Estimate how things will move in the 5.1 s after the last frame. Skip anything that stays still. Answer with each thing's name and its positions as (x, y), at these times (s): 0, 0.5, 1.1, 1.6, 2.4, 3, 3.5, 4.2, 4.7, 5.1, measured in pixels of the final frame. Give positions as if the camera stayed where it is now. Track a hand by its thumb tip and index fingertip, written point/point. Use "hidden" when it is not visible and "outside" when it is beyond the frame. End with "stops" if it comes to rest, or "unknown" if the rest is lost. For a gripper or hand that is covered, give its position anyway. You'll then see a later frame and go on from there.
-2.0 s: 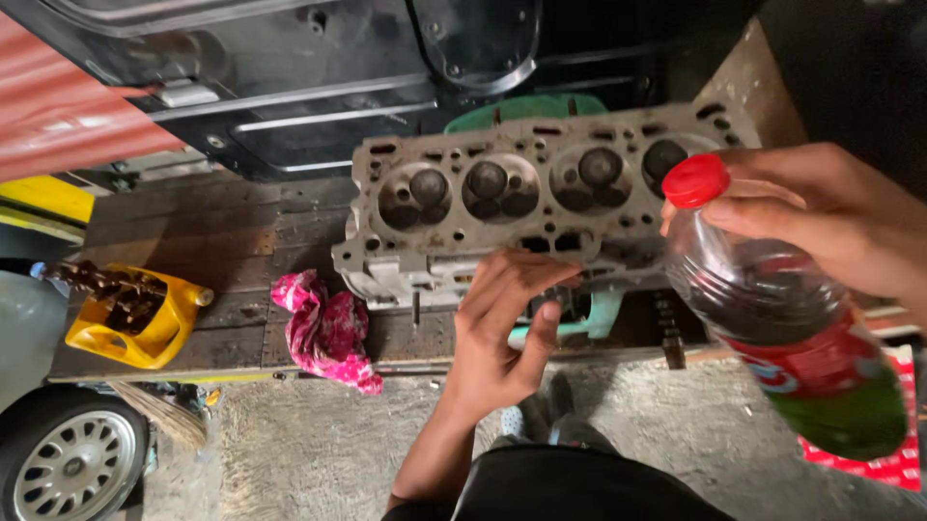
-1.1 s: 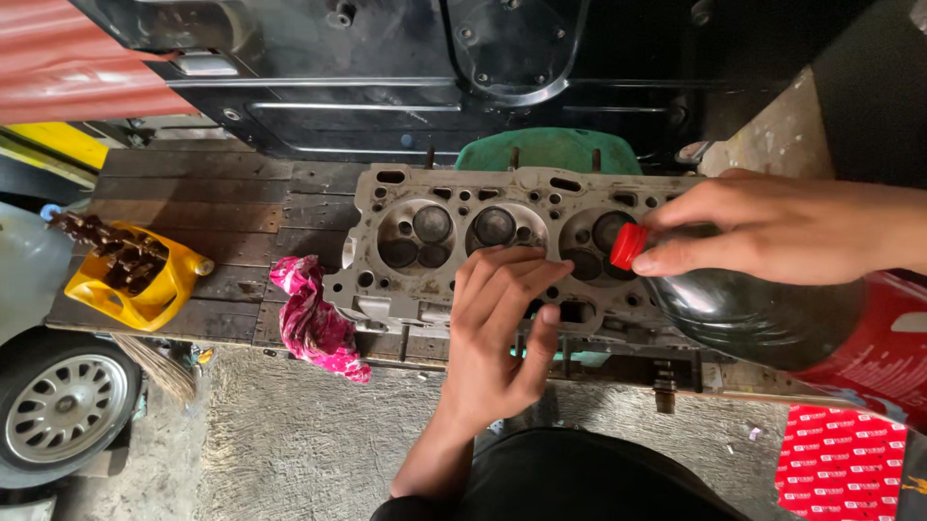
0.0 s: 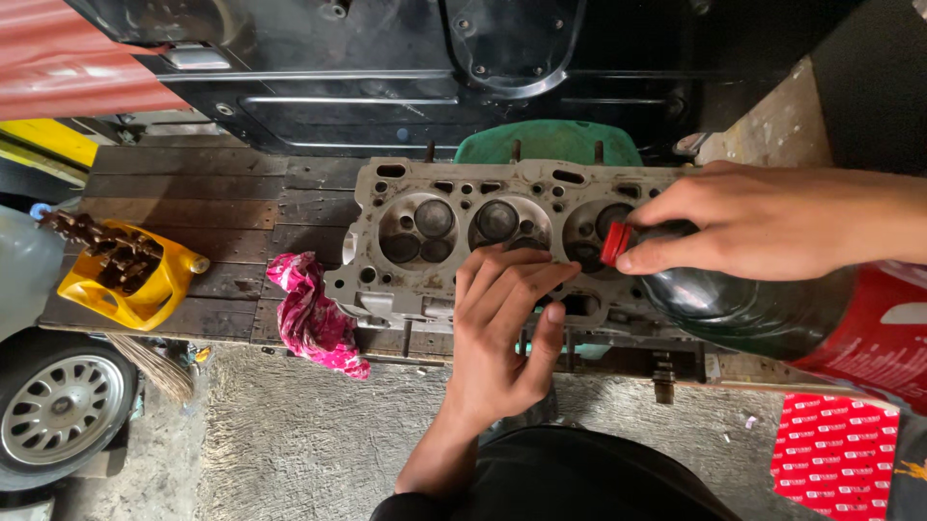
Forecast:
plastic bottle with red cap and label: (794, 301) (784, 424) (497, 478) (413, 463) (322, 355) (345, 320) (344, 321) (319, 340) stops
left hand: (557, 307)/(568, 266) (539, 387)/(562, 362) outside/(485, 383) (466, 488)/(389, 404) (361, 374)/(313, 324) (370, 337)/(342, 295) (372, 340)/(343, 297) (281, 391)/(240, 362) (246, 371)/(229, 342) (256, 366)/(248, 343)
right hand: (630, 259)/(650, 216) (707, 304)/(683, 268) (513, 476)/(513, 420) (410, 459)/(401, 419) (330, 360)/(334, 320) (349, 330)/(361, 293) (347, 330)/(363, 288) (272, 382)/(289, 319) (283, 352)/(297, 315) (326, 350)/(326, 332)

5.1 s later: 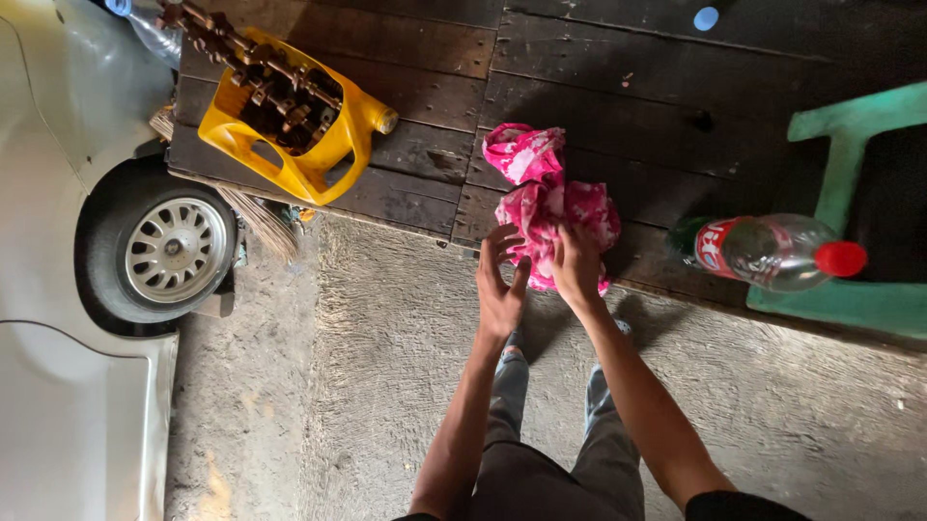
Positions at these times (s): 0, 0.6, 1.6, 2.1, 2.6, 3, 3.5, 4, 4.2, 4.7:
pink and white rag: (550, 207) (564, 256) (552, 237) (568, 254) (538, 260) (550, 254) (578, 204) (580, 200) (561, 205) (560, 212)
left hand: (526, 258)/(513, 225) (590, 259)/(579, 236) (500, 221)/(502, 179) (529, 230)/(560, 215) (491, 269)/(494, 250) (542, 274)/(528, 217) (581, 201)/(564, 165) (599, 229)/(603, 184) (610, 244)/(618, 213) (652, 297)/(671, 285)
right hand: (553, 238)/(557, 217) (588, 242)/(569, 226) (574, 365)/(560, 293) (584, 328)/(568, 306) (604, 292)/(614, 243) (614, 206)/(598, 238) (595, 232)/(633, 173) (631, 207)/(638, 175) (642, 226)/(644, 201) (699, 316)/(690, 295)

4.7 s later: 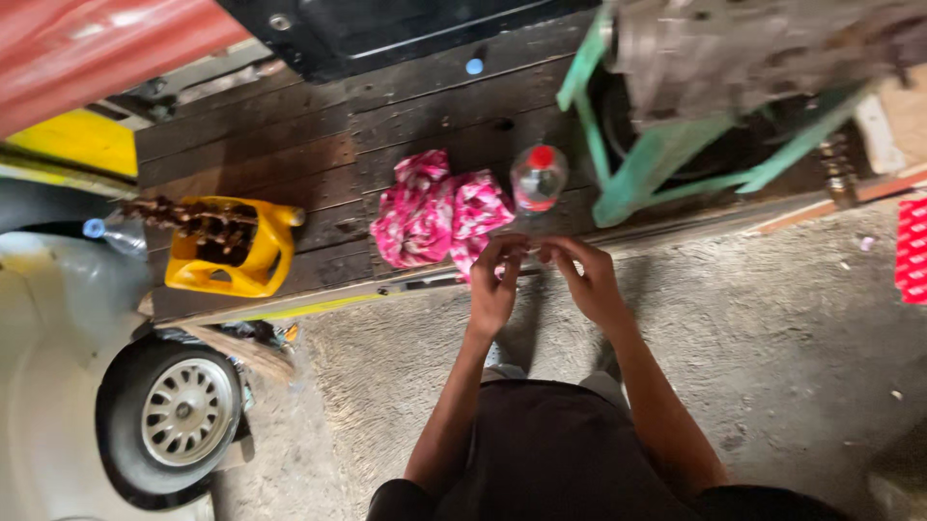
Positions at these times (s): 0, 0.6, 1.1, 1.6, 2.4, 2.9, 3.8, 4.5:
left hand: (514, 254)/(522, 238) (677, 277)/(689, 267) (731, 182)/(730, 163) (662, 168)/(660, 164) (649, 165)/(658, 161) (673, 186)/(667, 198) (679, 184)/(667, 180) (687, 184)/(671, 177)
right hand: (552, 252)/(540, 239) (734, 275)/(710, 266) (797, 165)/(765, 145) (679, 150)/(659, 156) (678, 171)/(652, 167) (676, 169)/(650, 170) (675, 158)/(651, 165) (673, 167)/(650, 177)

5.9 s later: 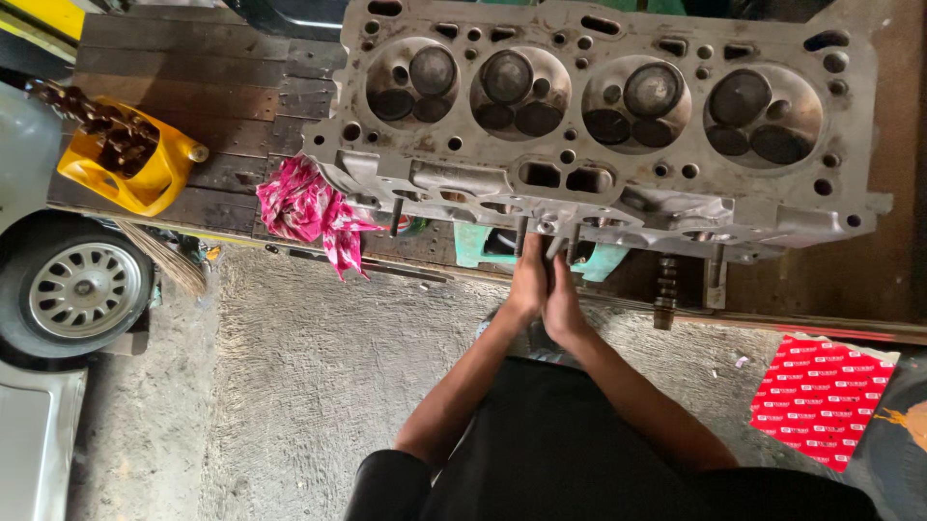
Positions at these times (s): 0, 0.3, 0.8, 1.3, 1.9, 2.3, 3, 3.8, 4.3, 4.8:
left hand: (529, 230)/(553, 231) (531, 243)/(550, 231) (524, 227)/(532, 219) (546, 256)/(549, 233) (529, 251)/(562, 265) (526, 239)/(547, 227) (543, 268)/(551, 245) (538, 266)/(548, 244) (527, 240)/(559, 237) (530, 244)/(555, 237)
right hand: (561, 256)/(540, 248) (561, 247)/(541, 243) (558, 263)/(537, 257) (563, 240)/(544, 235) (560, 256)/(540, 252) (553, 261)/(535, 256) (562, 238)/(545, 235) (566, 239)/(548, 226) (560, 272)/(540, 254) (560, 264)/(540, 241)

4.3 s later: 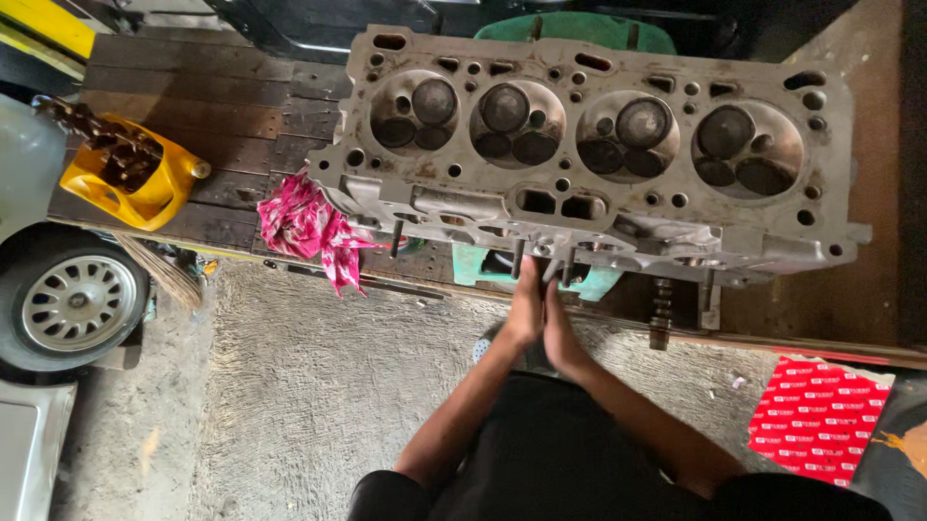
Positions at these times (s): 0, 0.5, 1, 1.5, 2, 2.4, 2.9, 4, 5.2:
left hand: (526, 257)/(557, 254) (529, 261)/(553, 254) (537, 250)/(553, 243) (531, 265)/(553, 252) (530, 279)/(546, 258) (533, 281)/(552, 258) (531, 258)/(575, 260) (523, 268)/(557, 281) (528, 270)/(569, 269)
right hand: (558, 289)/(539, 270) (558, 281)/(539, 258) (562, 293)/(552, 272) (542, 257)/(535, 259) (537, 268)/(545, 243) (545, 267)/(555, 245) (538, 286)/(535, 259) (516, 297)/(529, 259) (528, 291)/(530, 276)

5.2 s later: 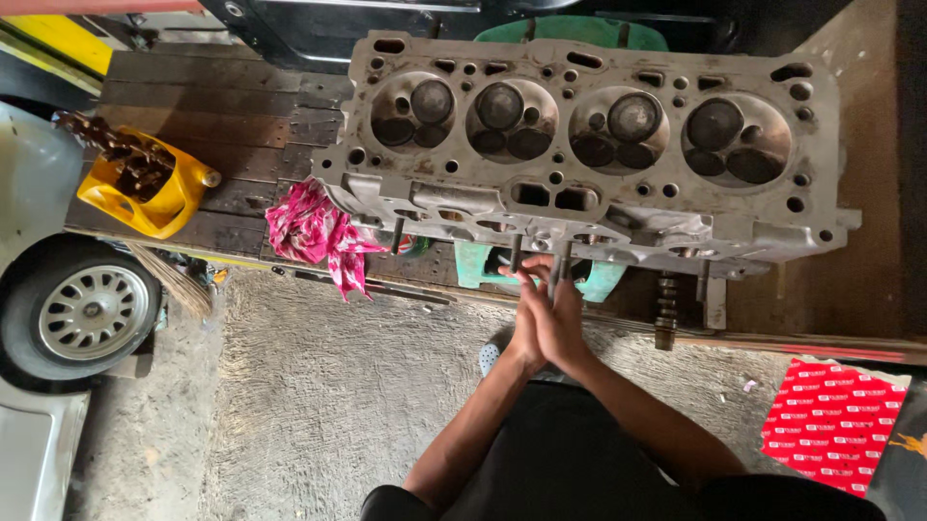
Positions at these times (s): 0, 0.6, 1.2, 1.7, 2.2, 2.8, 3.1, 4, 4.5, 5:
left hand: (528, 271)/(568, 271) (508, 279)/(546, 265) (511, 279)/(565, 272) (508, 280)/(549, 261) (512, 276)/(558, 261) (512, 277)/(550, 260) (509, 282)/(545, 259) (506, 272)/(549, 257) (529, 265)/(569, 252) (519, 274)/(549, 260)
right hand: (527, 290)/(529, 276) (529, 273)/(531, 249) (544, 274)/(531, 262) (542, 256)/(531, 255) (524, 297)/(517, 276) (536, 263)/(536, 240) (532, 267)/(540, 244) (536, 268)/(543, 250) (535, 274)/(535, 253) (525, 274)/(541, 241)

